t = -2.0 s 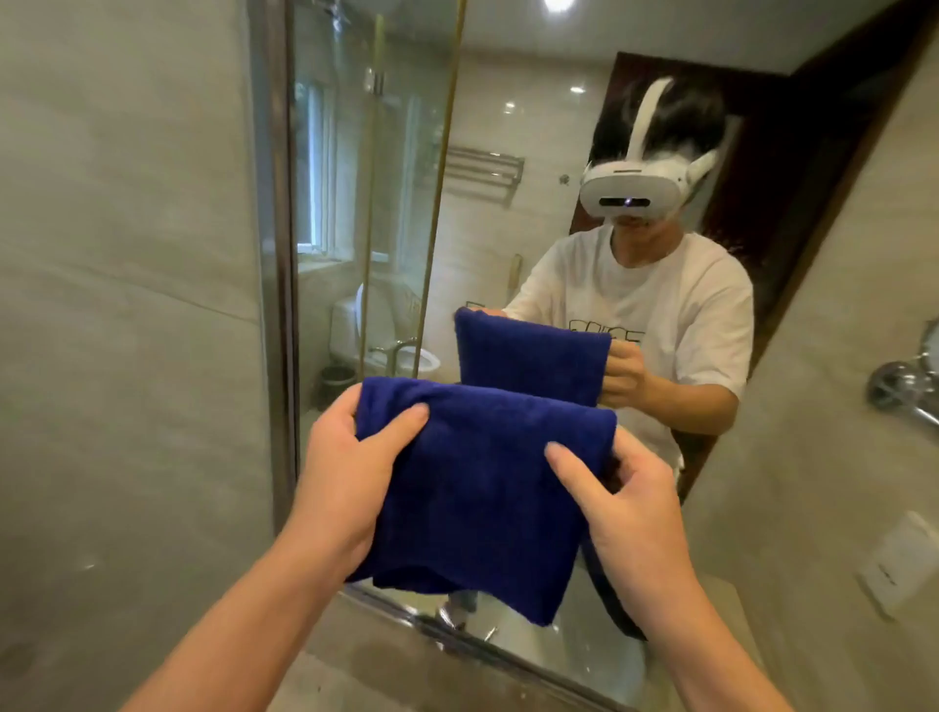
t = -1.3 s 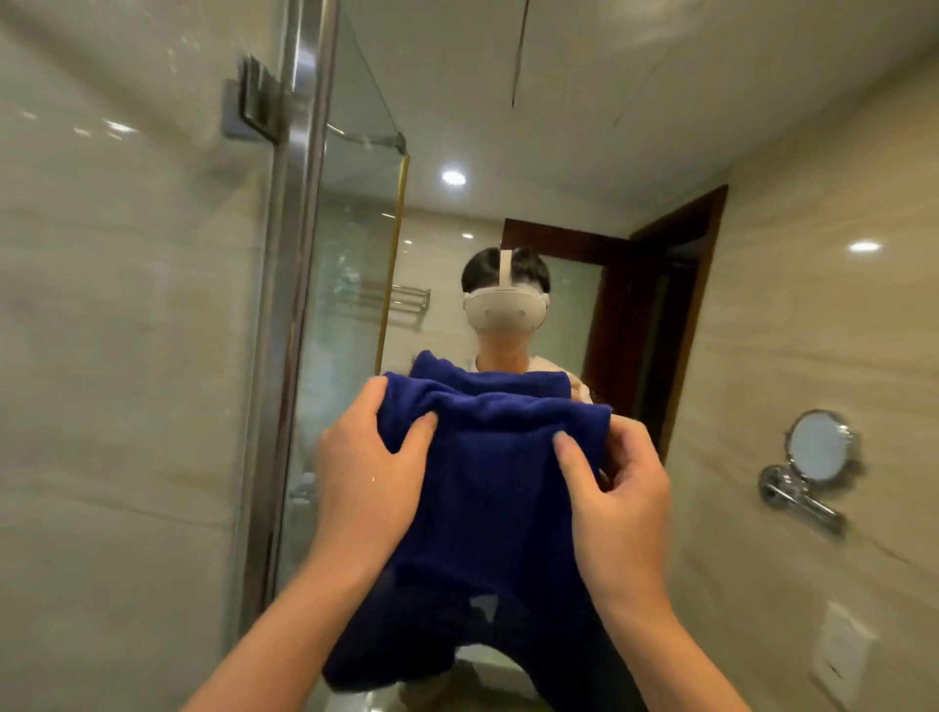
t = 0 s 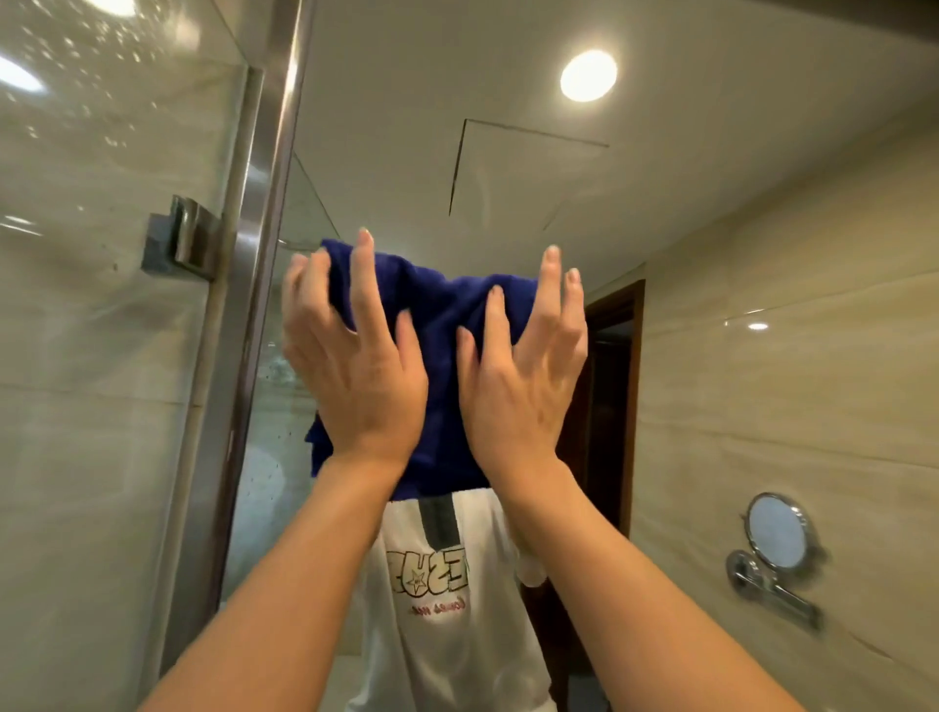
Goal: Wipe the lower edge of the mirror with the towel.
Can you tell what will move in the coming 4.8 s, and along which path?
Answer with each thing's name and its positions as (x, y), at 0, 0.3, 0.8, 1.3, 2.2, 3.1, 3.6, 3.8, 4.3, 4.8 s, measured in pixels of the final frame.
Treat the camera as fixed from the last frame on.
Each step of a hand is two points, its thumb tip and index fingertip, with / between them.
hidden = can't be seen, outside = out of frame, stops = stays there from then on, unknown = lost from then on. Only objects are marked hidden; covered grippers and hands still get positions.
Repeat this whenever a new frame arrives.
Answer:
blue towel: (437, 379) (391, 480) (486, 449) (575, 638) (797, 652) outside outside outside outside (938, 597)
left hand: (394, 309)/(355, 238) (350, 432)/(334, 374) (464, 406)/(424, 343) (552, 604)/(516, 532) (773, 614)/(743, 541) outside outside outside outside outside/(926, 503)
right hand: (480, 325)/(507, 296) (429, 434)/(458, 381) (518, 412)/(555, 359) (601, 604)/(636, 538) (814, 618)/(849, 564) outside outside outside outside outside

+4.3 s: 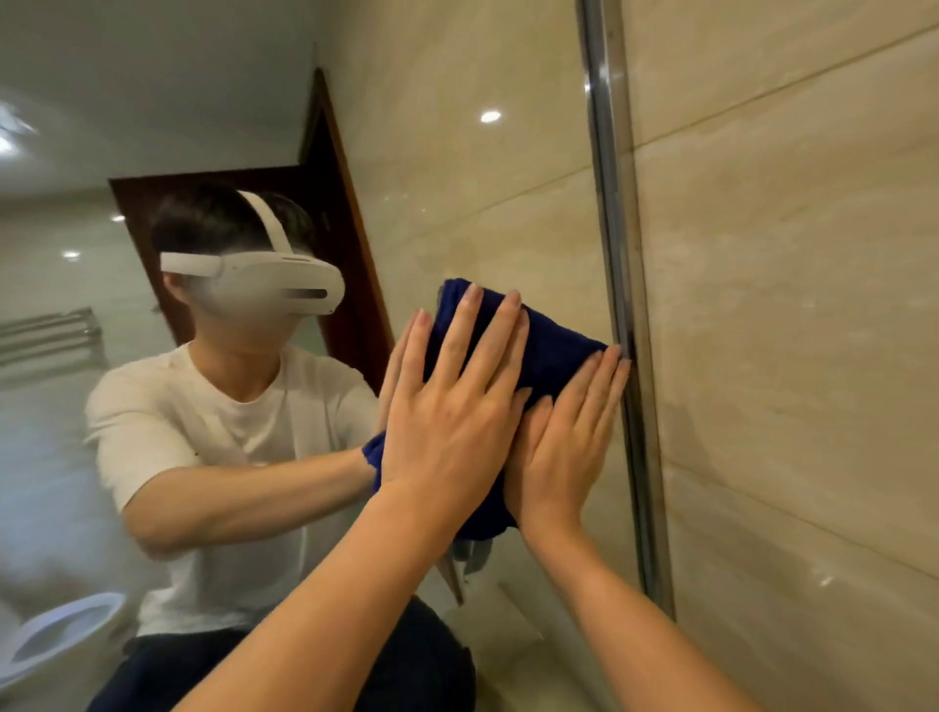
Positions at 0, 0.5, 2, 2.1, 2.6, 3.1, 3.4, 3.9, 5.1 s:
blue towel: (499, 404) (358, 352) hidden hidden hidden outside outside outside (276, 488)
left hand: (521, 377)/(504, 312) (347, 310)/(308, 228) unknown
right hand: (557, 391)/(604, 358) (415, 315)/(468, 258) unknown

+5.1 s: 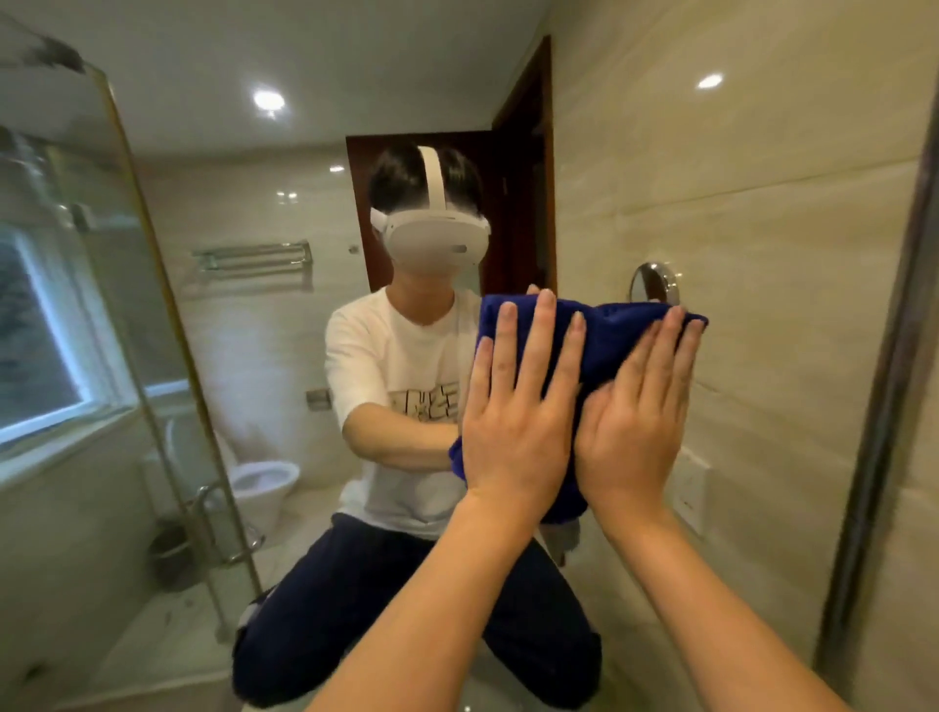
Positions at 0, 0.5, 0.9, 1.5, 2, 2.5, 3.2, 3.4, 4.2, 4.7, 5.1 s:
blue towel: (575, 404) (479, 422) (764, 428) (475, 526) (511, 523) (245, 561) (247, 579) (125, 604) (284, 513) (47, 531) (198, 481)
left hand: (573, 364)/(562, 309) (451, 394)/(422, 347) (785, 416)/(790, 361) (446, 503)/(426, 461) (486, 502)/(474, 459) (216, 550)/(192, 508) (246, 553)/(234, 506) (122, 593)/(92, 551) (283, 490)/(287, 435) (38, 523)/outside (175, 447)/(163, 395)
right hand: (624, 369)/(671, 325) (492, 382)/(525, 326) (813, 412)/(868, 386) (489, 498)/(531, 448) (532, 495)/(574, 452) (279, 534)/(293, 487) (304, 534)/(309, 500) (180, 563)/(173, 521) (352, 484)/(388, 440) (76, 493)/(88, 438) (252, 435)/(254, 380)

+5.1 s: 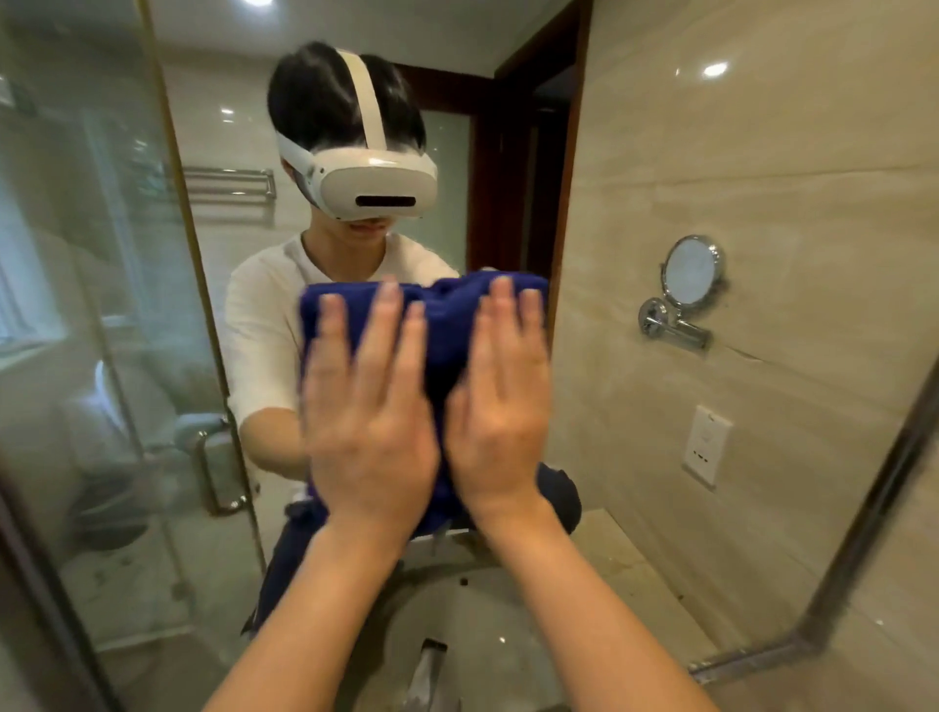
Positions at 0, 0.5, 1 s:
blue towel: (431, 399) (565, 429) (748, 451)
left hand: (400, 361)/(394, 303) (601, 405)/(599, 351) (791, 449)/(812, 405)
right hand: (485, 354)/(498, 295) (623, 414)/(665, 381) (793, 456)/(828, 437)

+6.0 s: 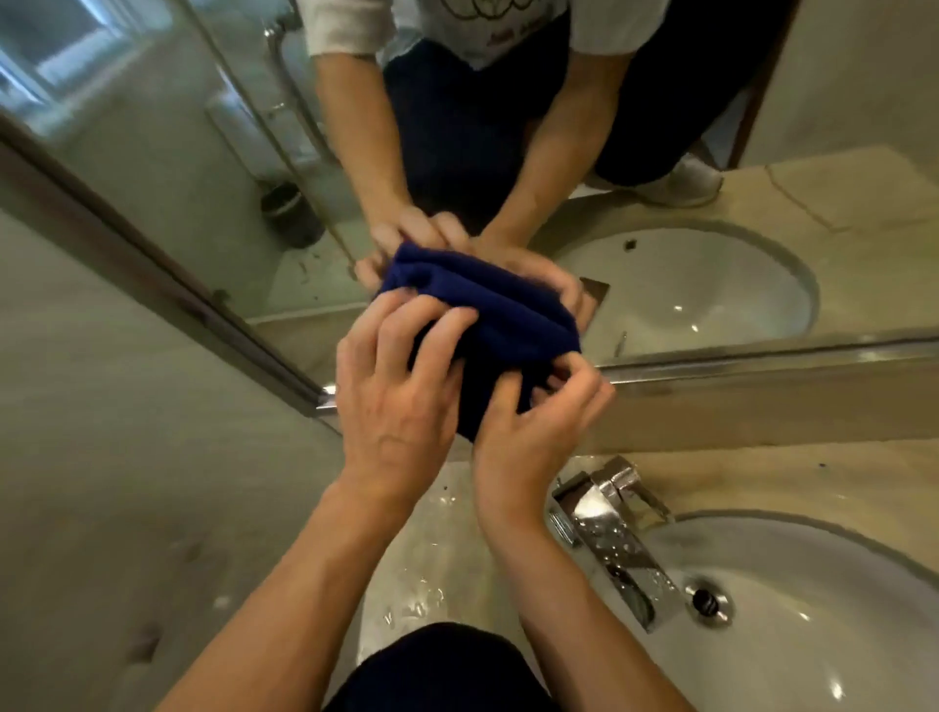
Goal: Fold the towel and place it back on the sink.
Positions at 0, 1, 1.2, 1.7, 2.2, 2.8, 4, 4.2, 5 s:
blue towel: (484, 341) (451, 392) (441, 417) (383, 578) (339, 422) (465, 386) (602, 372) (752, 346) (878, 124)
left hand: (461, 336)/(457, 293) (410, 376)/(415, 399) (402, 401)/(402, 406) (255, 496)/(296, 520) (278, 382)/(264, 373) (391, 352)/(385, 360) (514, 350)/(506, 366) (669, 289)/(615, 327) outside/(689, 58)
right hand: (514, 365)/(550, 347) (479, 370)/(499, 349) (484, 367)/(511, 347) (395, 463)/(401, 462) (373, 402)/(357, 394) (496, 367)/(475, 346) (645, 353)/(625, 335) (811, 307)/(772, 291) outside

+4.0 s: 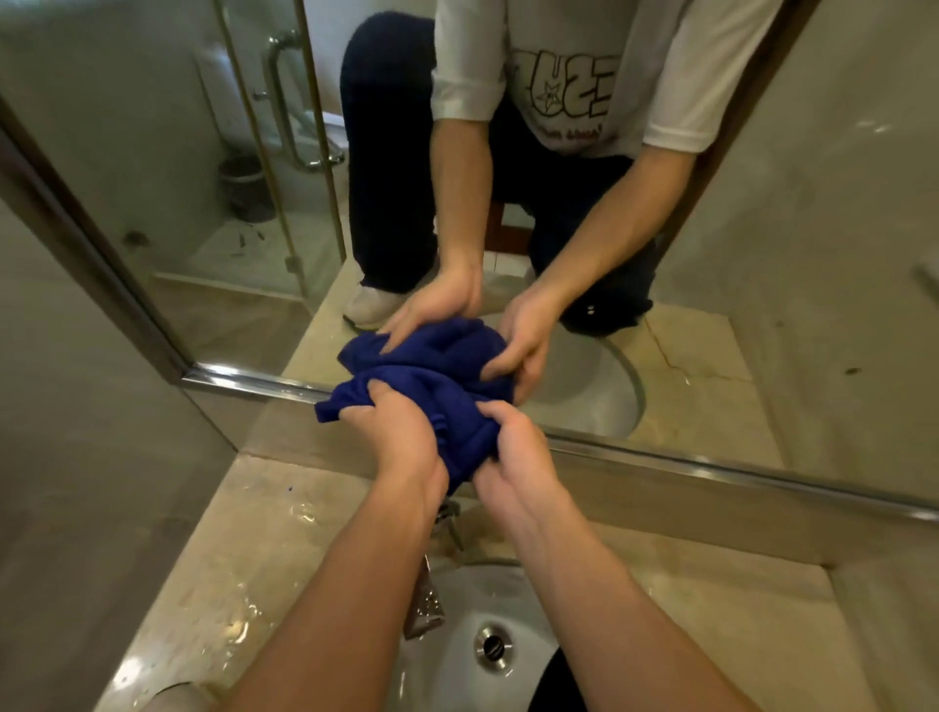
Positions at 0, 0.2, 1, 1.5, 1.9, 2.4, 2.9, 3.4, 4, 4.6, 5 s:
blue towel: (437, 417) (537, 427) (583, 309) outside outside hidden hidden hidden hidden outside (584, 397)
left hand: (375, 379)/(369, 391) (490, 368)/(457, 385) (552, 229)/(505, 229) unknown
right hand: (467, 411)/(461, 394) (578, 411)/(561, 393) (663, 274)/(661, 273) unknown

